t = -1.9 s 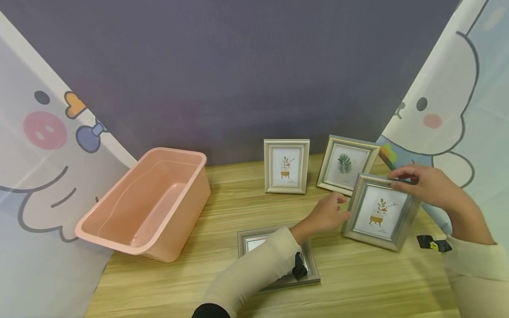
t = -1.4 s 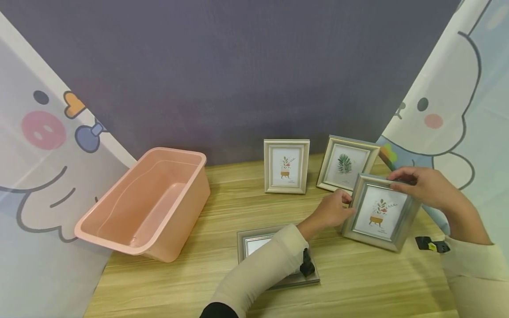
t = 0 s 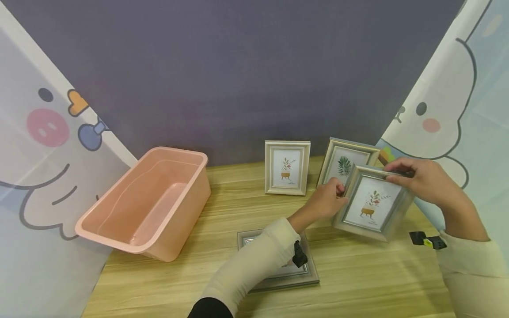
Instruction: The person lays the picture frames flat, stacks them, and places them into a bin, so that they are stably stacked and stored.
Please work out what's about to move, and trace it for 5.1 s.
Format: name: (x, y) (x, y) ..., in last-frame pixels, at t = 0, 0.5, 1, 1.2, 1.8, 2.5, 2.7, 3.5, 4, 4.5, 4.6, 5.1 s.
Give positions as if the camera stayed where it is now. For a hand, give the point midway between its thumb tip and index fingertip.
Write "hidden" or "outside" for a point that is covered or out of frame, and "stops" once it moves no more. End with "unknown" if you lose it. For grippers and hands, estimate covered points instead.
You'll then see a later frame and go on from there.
silver picture frame with potted plant print: (371, 204) (360, 197) (339, 190) (334, 190) (323, 190) (309, 189) (305, 189) (297, 195) stops
left hand: (350, 197) (343, 188) (327, 178) (320, 177) (292, 184) (279, 177) (276, 177) (271, 182) (271, 184) (263, 180) (262, 179) (261, 175)
right hand: (391, 176) (389, 172) (376, 172) (372, 172) (362, 178) (349, 187) (346, 186) (335, 182) (335, 184) stops

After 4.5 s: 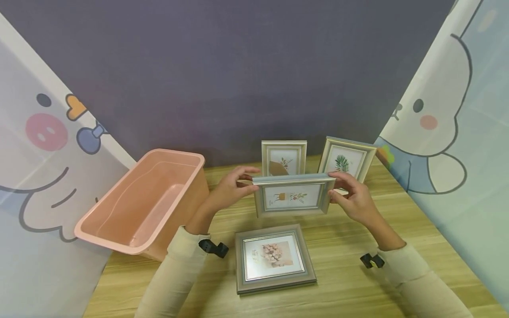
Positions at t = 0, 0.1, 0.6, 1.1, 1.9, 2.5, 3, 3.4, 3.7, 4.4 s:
silver picture frame with potted plant print: (293, 196) (292, 196) (290, 198) (290, 199) (290, 199) (289, 199) (287, 203) (283, 215) (280, 224) (274, 242)
left hand: (259, 180) (258, 179) (255, 175) (257, 177) (255, 178) (258, 187) (255, 191) (250, 195) (245, 202) (240, 219)
right hand: (333, 186) (332, 187) (330, 187) (330, 188) (329, 188) (330, 187) (326, 189) (319, 193) (312, 198) (301, 214)

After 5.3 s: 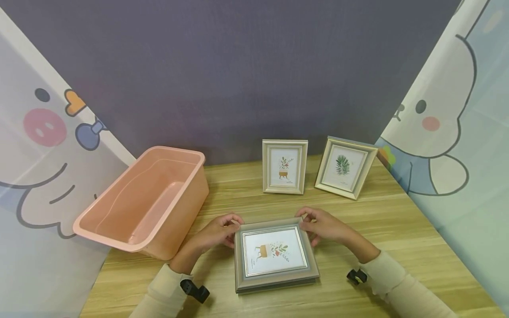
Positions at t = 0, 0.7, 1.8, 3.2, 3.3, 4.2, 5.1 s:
left hand: (240, 230) (241, 231) (236, 212) (261, 156) (262, 157) (264, 159) (260, 148)
right hand: (298, 226) (297, 227) (298, 220) (306, 142) (305, 143) (306, 143) (307, 137)

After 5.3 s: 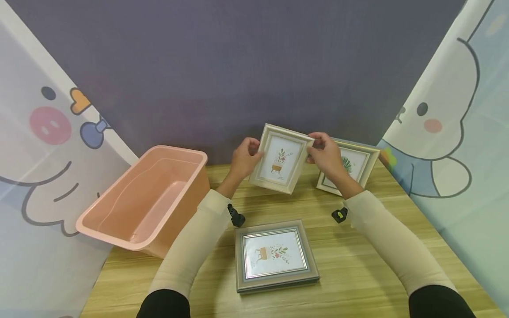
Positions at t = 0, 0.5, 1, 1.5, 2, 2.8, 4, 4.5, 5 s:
cream picture frame with potted plant print: (280, 160) (271, 164) (265, 168) (264, 173) (266, 175) (268, 178) (272, 178) (277, 178) (276, 179)
left hand: (261, 147) (265, 144) (272, 148) (275, 156) (278, 158) (279, 161) (265, 164) (252, 164) (245, 164)
right hand: (309, 141) (307, 164) (302, 180) (299, 178) (301, 167) (297, 164) (301, 165) (306, 165) (306, 168)

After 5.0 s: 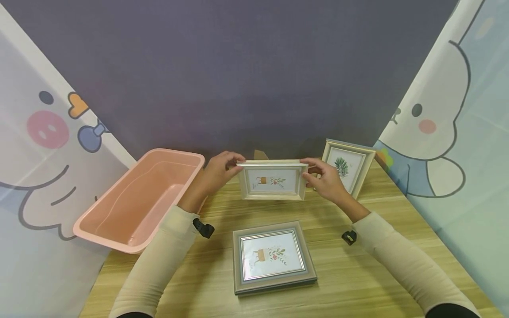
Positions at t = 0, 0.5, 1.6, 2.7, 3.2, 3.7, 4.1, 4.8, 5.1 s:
cream picture frame with potted plant print: (273, 180) (273, 183) (272, 187) (270, 186) (268, 196) (267, 215) (268, 229) (268, 242) (269, 245)
left hand: (242, 165) (242, 162) (240, 166) (239, 171) (237, 174) (234, 193) (234, 207) (234, 221) (234, 224)
right hand: (303, 169) (305, 170) (304, 174) (301, 173) (299, 174) (295, 188) (292, 201) (289, 215) (290, 217)

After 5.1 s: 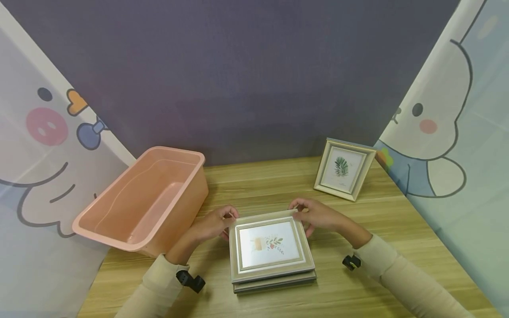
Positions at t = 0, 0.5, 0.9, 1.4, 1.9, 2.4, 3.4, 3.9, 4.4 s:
left hand: (235, 223) (236, 226) (237, 227) (236, 228) (236, 228) (237, 229) (278, 172) (299, 156) (313, 151)
right hand: (291, 217) (292, 220) (292, 221) (293, 221) (301, 200) (320, 171) (354, 148) (366, 143) (375, 144)

